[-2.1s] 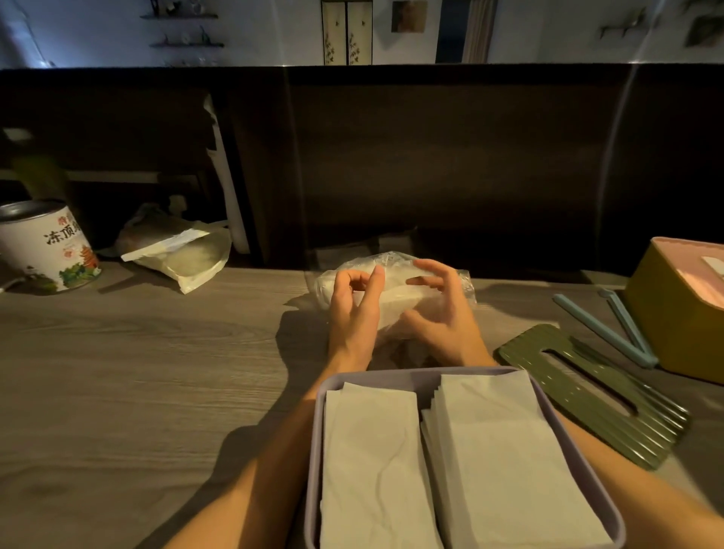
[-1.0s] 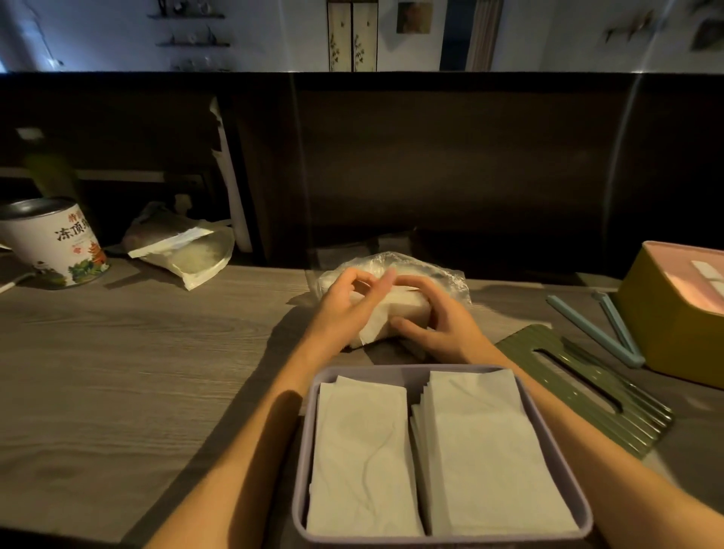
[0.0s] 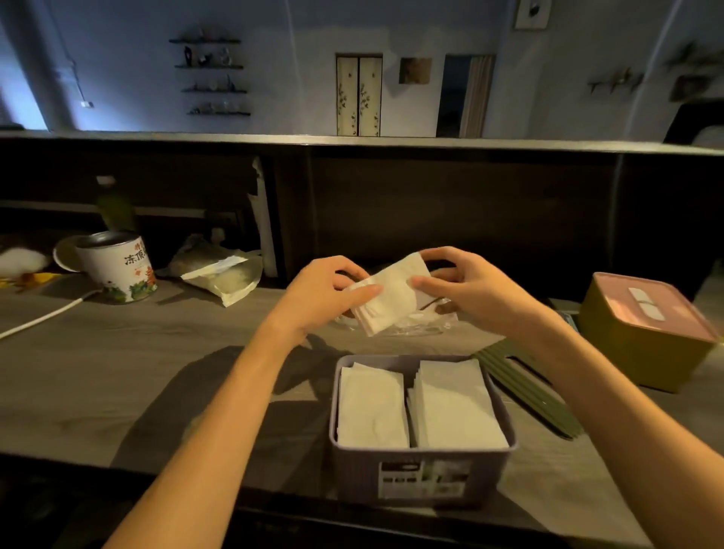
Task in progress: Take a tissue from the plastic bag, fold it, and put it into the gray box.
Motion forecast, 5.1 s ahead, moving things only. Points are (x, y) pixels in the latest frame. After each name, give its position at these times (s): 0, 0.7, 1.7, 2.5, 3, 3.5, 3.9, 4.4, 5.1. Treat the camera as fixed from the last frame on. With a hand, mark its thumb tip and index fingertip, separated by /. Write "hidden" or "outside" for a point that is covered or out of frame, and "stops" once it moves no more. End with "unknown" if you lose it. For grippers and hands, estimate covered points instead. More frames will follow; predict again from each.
stack of white tissues: (389, 294) (380, 384) (371, 410) stops
bunch of white tissues: hidden hidden (391, 301) (388, 302) (404, 271) (397, 285) (392, 297) (397, 304) (397, 311)
clear plastic bag: (407, 319) (407, 319) (393, 293) (381, 292) (426, 311) stops
left hand: (381, 286)/(371, 277) (380, 418)/(354, 357) (375, 312)/(385, 313) (365, 307)/(367, 290) (371, 266)/(375, 282) (382, 285)/(373, 279) (375, 286)/(364, 283) (392, 302)/(392, 283) (407, 307)/(387, 289)
right hand: (411, 279)/(413, 261) (383, 363)/(392, 328) (411, 318)/(400, 305) (398, 312)/(398, 303) (434, 262)/(418, 268) (417, 280)/(410, 283) (402, 297)/(401, 293) (408, 296)/(413, 283) (415, 289)/(413, 287)

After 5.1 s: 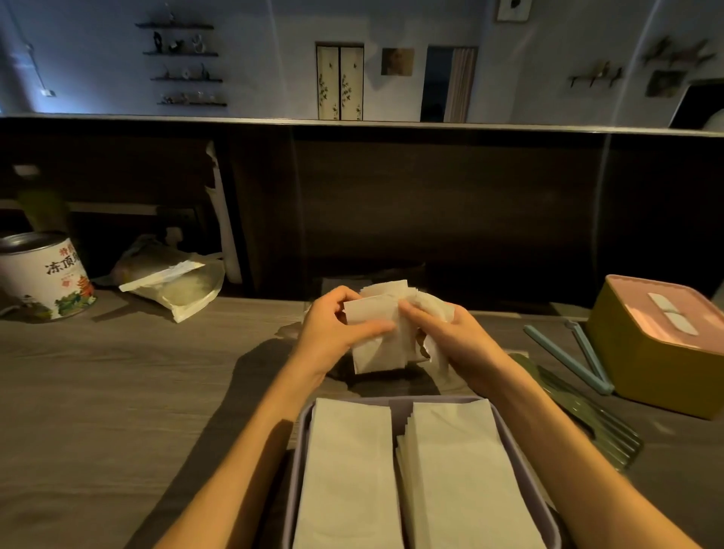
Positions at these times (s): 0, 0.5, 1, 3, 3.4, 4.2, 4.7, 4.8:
bunch of white tissues: (382, 328) (379, 324) (357, 330) (380, 346) (374, 343) (359, 345) (382, 346) (382, 347)
left hand: (394, 323)/(369, 301) (386, 314)/(365, 288) (354, 314)/(356, 304) (386, 308)/(397, 327) (384, 310)/(388, 311) (374, 328)/(368, 311) (366, 304)/(394, 314) (357, 293)/(405, 313)
right hand: (404, 301)/(401, 297) (408, 299)/(404, 300) (424, 278)/(427, 279) (401, 305)/(401, 300) (393, 334)/(394, 304) (439, 279)/(430, 275) (397, 307)/(389, 298) (396, 312)/(389, 297)

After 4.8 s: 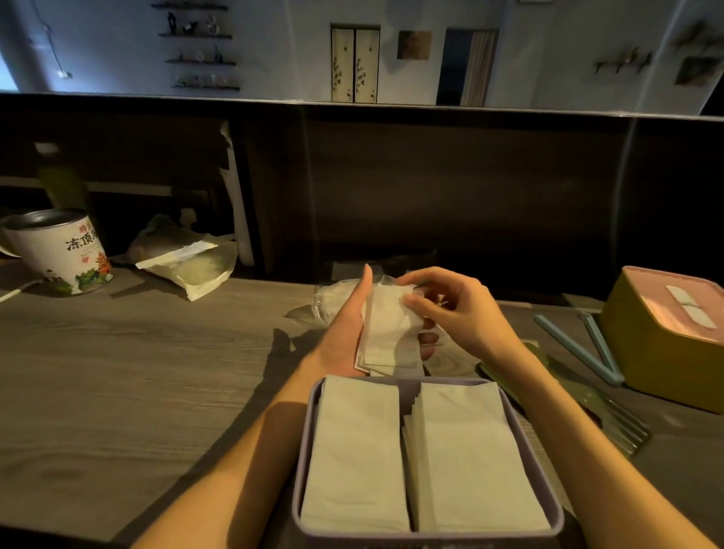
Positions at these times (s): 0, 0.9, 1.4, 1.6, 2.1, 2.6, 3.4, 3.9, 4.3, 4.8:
bunch of white tissues: (391, 329) (382, 318) (381, 322) (384, 321) (386, 330) (381, 331) (374, 332) (386, 329) (359, 318) (351, 321)
left hand: (368, 276)/(415, 297) (378, 317)/(364, 291) (359, 293)/(361, 292) (370, 293)/(372, 291) (363, 293)/(363, 293) (361, 302)/(354, 293) (361, 268)/(374, 300) (397, 334)/(393, 311) (377, 314)/(375, 300) (367, 310)/(363, 308)
right hand: (406, 295)/(399, 281) (395, 328)/(395, 274) (389, 331)/(397, 298) (394, 327)/(402, 276) (388, 334)/(401, 302) (386, 339)/(387, 277) (383, 344)/(389, 284) (396, 304)/(401, 271) (376, 330)/(383, 307) (365, 344)/(362, 332)

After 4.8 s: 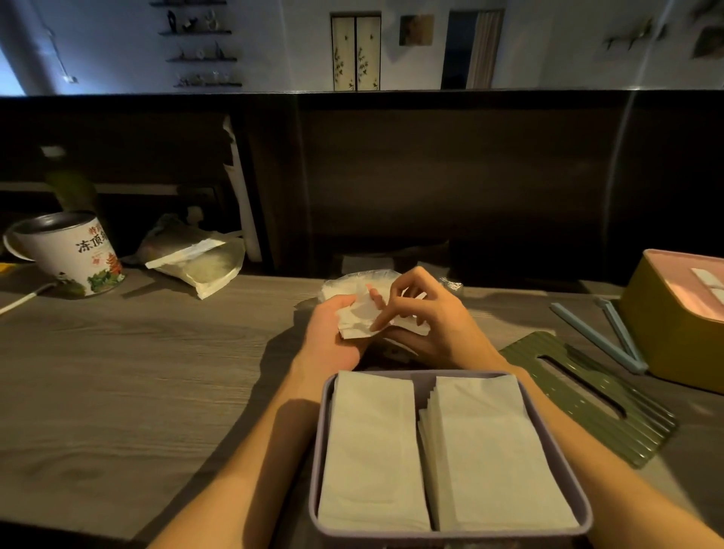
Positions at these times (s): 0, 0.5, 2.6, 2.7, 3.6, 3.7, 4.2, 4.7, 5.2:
bunch of white tissues: (362, 315) (388, 321) (392, 299) (395, 302) (354, 292) (355, 293) (383, 286) (375, 288) (380, 283)
left hand: (378, 302)/(374, 301) (372, 277)/(398, 294) unknown
right hand: (377, 337)/(374, 325) (409, 291)/(405, 291) (409, 281)/(405, 272) (409, 285)/(410, 278) (446, 264)/(441, 262) (439, 265)/(441, 261) (410, 299)/(415, 265) (421, 301)/(415, 298) (413, 288)/(413, 272)

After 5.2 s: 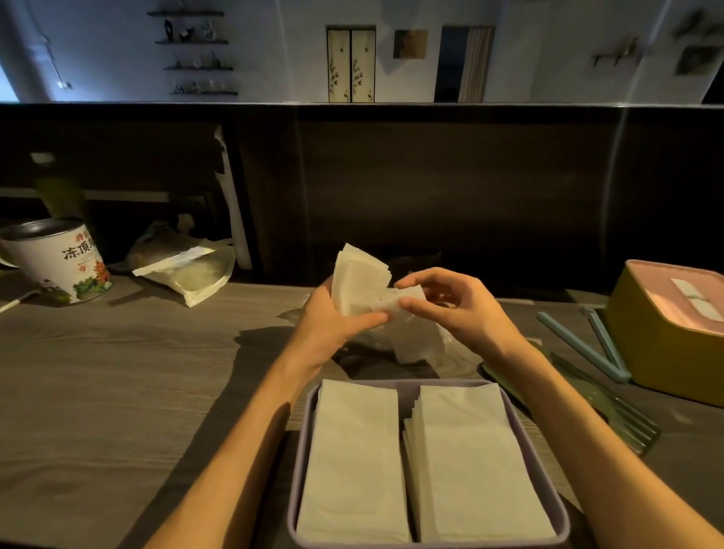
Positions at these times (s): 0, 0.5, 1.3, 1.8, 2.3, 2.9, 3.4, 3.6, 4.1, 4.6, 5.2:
bunch of white tissues: (368, 292) (360, 289) (385, 329) (389, 329) (392, 340) (394, 330) (389, 338) (390, 341) (405, 319) (473, 374) (470, 438)
left hand: (390, 311)/(359, 270) (383, 293)/(350, 265) (361, 279)/(397, 298) (390, 292)/(399, 301) (400, 304)/(403, 314) (397, 306)/(405, 312) (370, 304)/(394, 314) (385, 292)/(409, 316) (411, 321)/(411, 306) (458, 417)/(438, 341) (390, 491)/(405, 419)
right hand: (400, 297)/(400, 281) (399, 295)/(404, 290) (402, 298)/(399, 297) (397, 300)/(399, 279) (416, 278)/(408, 283) (426, 281)/(417, 278) (395, 304)/(398, 296) (394, 302)/(400, 292) (411, 288)/(414, 291) (469, 322)/(462, 321) (472, 496)/(449, 416)

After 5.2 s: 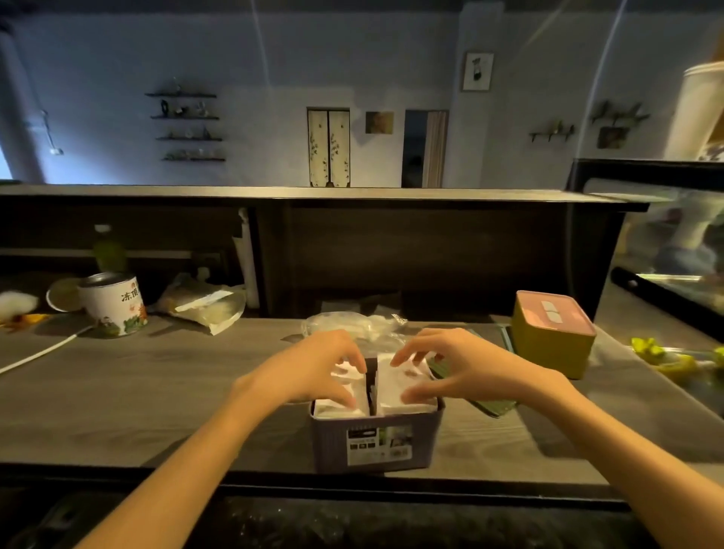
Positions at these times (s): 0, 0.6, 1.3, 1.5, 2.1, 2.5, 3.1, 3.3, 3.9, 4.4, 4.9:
small bunch of white tissues: hidden (357, 326) (347, 325) (341, 330) (358, 288) (339, 306) (346, 320) (349, 324) (347, 306) (342, 325) (349, 324)
clear plastic bag: (356, 327) (360, 327) (354, 307) (351, 308) (343, 316) (352, 306) stops
left hand: (360, 400)/(367, 370) (330, 331)/(335, 329) (333, 336)/(332, 283) (325, 332)/(317, 287) (314, 312)/(314, 309) (315, 286)/(344, 292) (357, 320)/(361, 315) (359, 328)/(360, 322) (347, 315)/(356, 317) (329, 292)/(354, 304) (355, 314)/(365, 318)
right hand: (398, 394)/(390, 366) (398, 339)/(388, 335) (351, 345)/(342, 316) (346, 342)/(340, 319) (359, 288)/(357, 288) (343, 296)/(337, 300) (347, 283)/(341, 293) (350, 288)/(345, 293) (355, 267)/(344, 268) (345, 298)/(344, 294) (361, 279)/(360, 280)

